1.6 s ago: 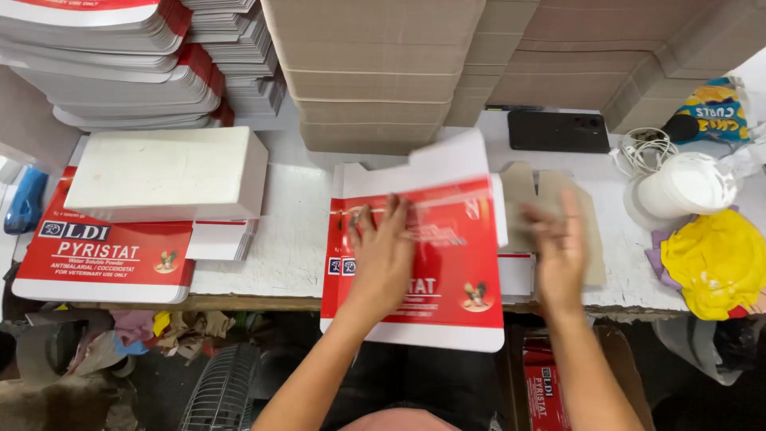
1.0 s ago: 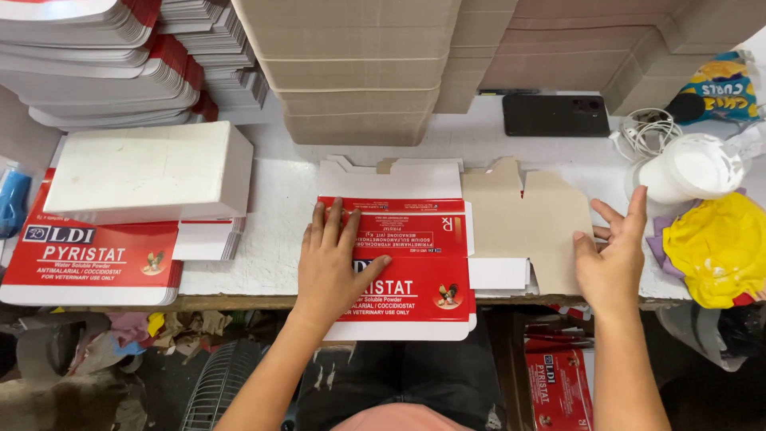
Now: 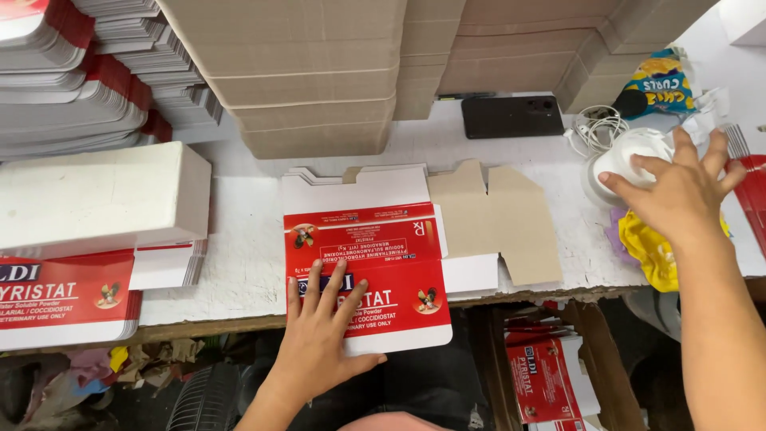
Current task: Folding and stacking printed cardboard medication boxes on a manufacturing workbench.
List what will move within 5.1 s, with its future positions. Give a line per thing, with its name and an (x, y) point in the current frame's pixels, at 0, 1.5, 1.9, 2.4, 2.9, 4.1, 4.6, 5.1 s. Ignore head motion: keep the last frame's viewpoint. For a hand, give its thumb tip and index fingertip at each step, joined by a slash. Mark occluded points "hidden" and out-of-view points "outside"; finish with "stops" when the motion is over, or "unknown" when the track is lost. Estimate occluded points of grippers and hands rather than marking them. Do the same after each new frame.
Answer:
red and white Pyristat carton blank: (401, 255) (401, 257) (402, 257) (401, 252) (390, 256) (390, 260) stops
left hand: (381, 361)/(362, 282) (389, 364)/(371, 290) (389, 363)/(372, 289) (385, 362)/(371, 288) (383, 363)/(369, 290) (454, 265)/(447, 223) stops
right hand: (603, 186)/(638, 167) (466, 229)/(452, 218) (470, 236)/(452, 227) (567, 231)/(568, 186) (459, 251)/(468, 206) (462, 218)/(496, 139) unknown

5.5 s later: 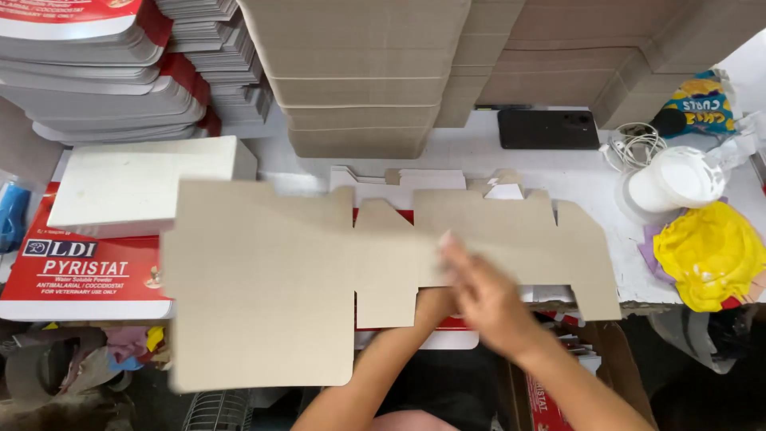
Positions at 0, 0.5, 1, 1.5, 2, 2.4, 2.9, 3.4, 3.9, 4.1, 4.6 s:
red and white Pyristat carton blank: (437, 326) (453, 315) (440, 303) hidden hidden hidden hidden hidden hidden hidden hidden
red and white Pyristat carton blank: (365, 257) (363, 245) (420, 236) (435, 252) (433, 252) (434, 253) (435, 254) (432, 253) (422, 256) stops
left hand: (478, 260)/(474, 243) (457, 249)/(453, 238) (380, 256)/(375, 218) (396, 276)/(387, 235) (422, 349)/(402, 269) (417, 352)/(402, 276) (418, 350)/(403, 276) (417, 351)/(401, 276) (415, 353)/(399, 276) (416, 353)/(399, 274) (452, 297)/(431, 256)
right hand: (450, 280)/(446, 237) (477, 234)/(497, 194) (486, 228)/(516, 183) (480, 240)/(517, 180) (478, 242)/(514, 183) (503, 234)/(493, 202) (504, 235)/(482, 223) (599, 248)/(588, 208) (494, 259)/(507, 213) stops

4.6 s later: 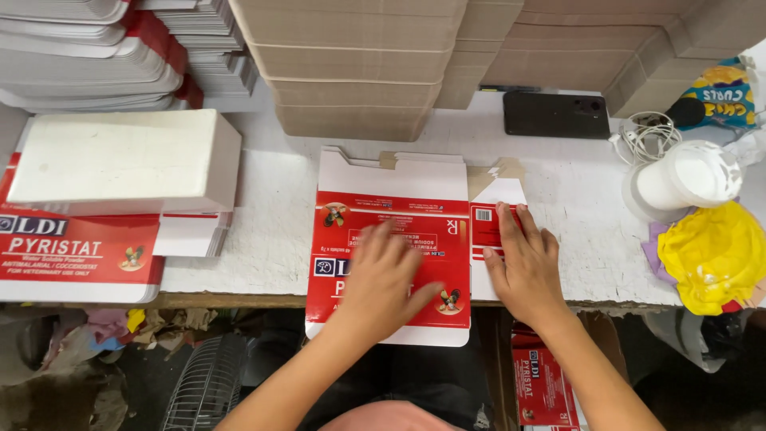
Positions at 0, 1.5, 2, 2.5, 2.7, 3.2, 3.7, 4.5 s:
red and white Pyristat carton blank: (413, 245) (404, 254) (436, 321) (431, 308) (424, 309) hidden hidden hidden
red and white Pyristat carton blank: hidden hidden (350, 252) (346, 235) (351, 231) (421, 252) (422, 255) (433, 250)
left hand: (444, 294)/(424, 249) (469, 262)/(468, 223) (462, 257)/(461, 215) (437, 253)/(434, 210) (409, 260)/(407, 211) (388, 270)/(381, 224) (389, 277)/(378, 229) (404, 361)/(399, 276)

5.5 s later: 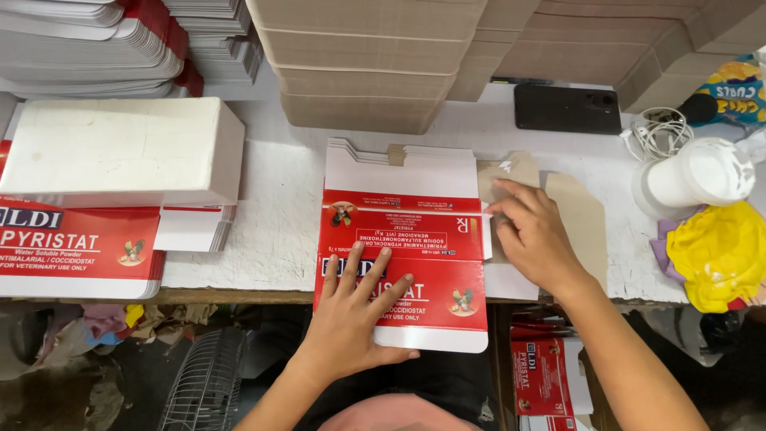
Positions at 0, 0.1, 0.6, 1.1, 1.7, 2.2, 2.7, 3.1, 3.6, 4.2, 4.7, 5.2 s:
red and white Pyristat carton blank: (431, 244) (431, 243) (434, 243) (420, 247) (420, 241) (421, 243) (423, 247) (421, 246) (386, 298) (443, 309) (424, 307) hidden
red and white Pyristat carton blank: hidden hidden hidden hidden hidden hidden hidden hidden (322, 239) (354, 233) (340, 231) (434, 243)
left hand: (417, 356)/(409, 276) (417, 356)/(409, 277) (418, 355)/(410, 275) (412, 356)/(408, 278) (432, 335)/(416, 265) (487, 257)/(491, 216) (484, 259)/(488, 220) (483, 261)/(486, 220) (472, 264)/(478, 244) (460, 232)/(455, 212) (361, 249)/(367, 215) (387, 268)/(387, 235)
right hand: (502, 222)/(491, 210) (503, 221)/(490, 208) (541, 270)/(520, 245) (509, 239)/(526, 190) (492, 244)/(513, 198) (527, 178)/(593, 96) outside outside (426, 316)/(405, 286) (492, 230)/(507, 187) (483, 224)/(517, 176) (493, 228)/(539, 170)

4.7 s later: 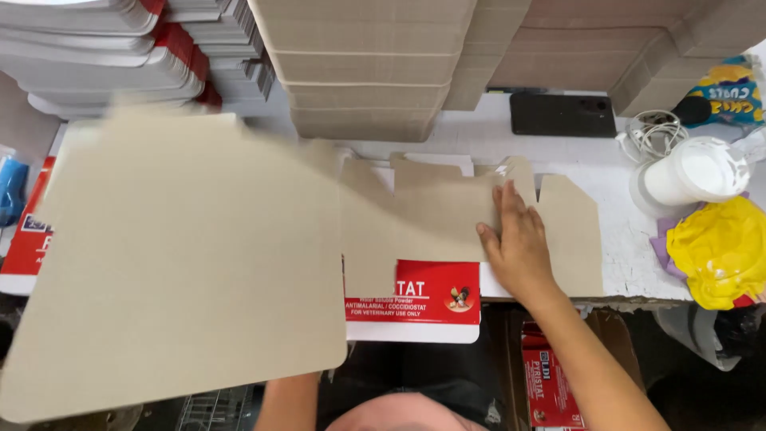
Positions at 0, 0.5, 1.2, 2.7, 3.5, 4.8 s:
red and white Pyristat carton blank: (347, 233) (435, 244) (432, 245) stops
left hand: (365, 249)/(370, 218) (391, 268)/(390, 237) (418, 309)/(405, 246) (376, 276)/(359, 228) (375, 266)/(356, 220) (493, 258)/(491, 212)
right hand: (482, 226)/(513, 179) (491, 229)/(533, 173) (487, 228)/(529, 173) (623, 250)/(628, 200) (496, 245)/(517, 202) unknown

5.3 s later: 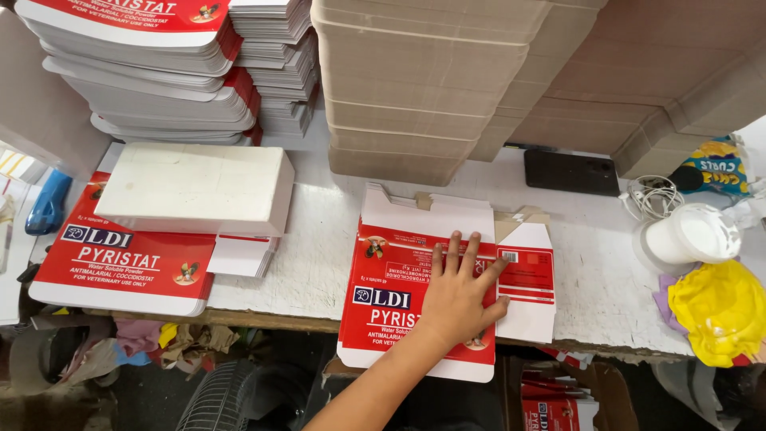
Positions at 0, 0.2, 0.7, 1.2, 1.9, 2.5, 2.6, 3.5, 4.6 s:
red and white Pyristat carton blank: (443, 281) (442, 283) (414, 322) (445, 348) (439, 328) hidden hidden hidden hidden
red and white Pyristat carton blank: hidden hidden (373, 168) (374, 268) (368, 253) (449, 282) (451, 285) (455, 283) (448, 287)
left hand: (505, 299)/(506, 256) (506, 300)/(506, 257) (499, 310)/(493, 258) (497, 298)/(494, 277) (407, 290)/(408, 261) (405, 293)/(406, 259) (406, 291)/(407, 257) (421, 387)/(417, 307) (423, 386)/(417, 310)

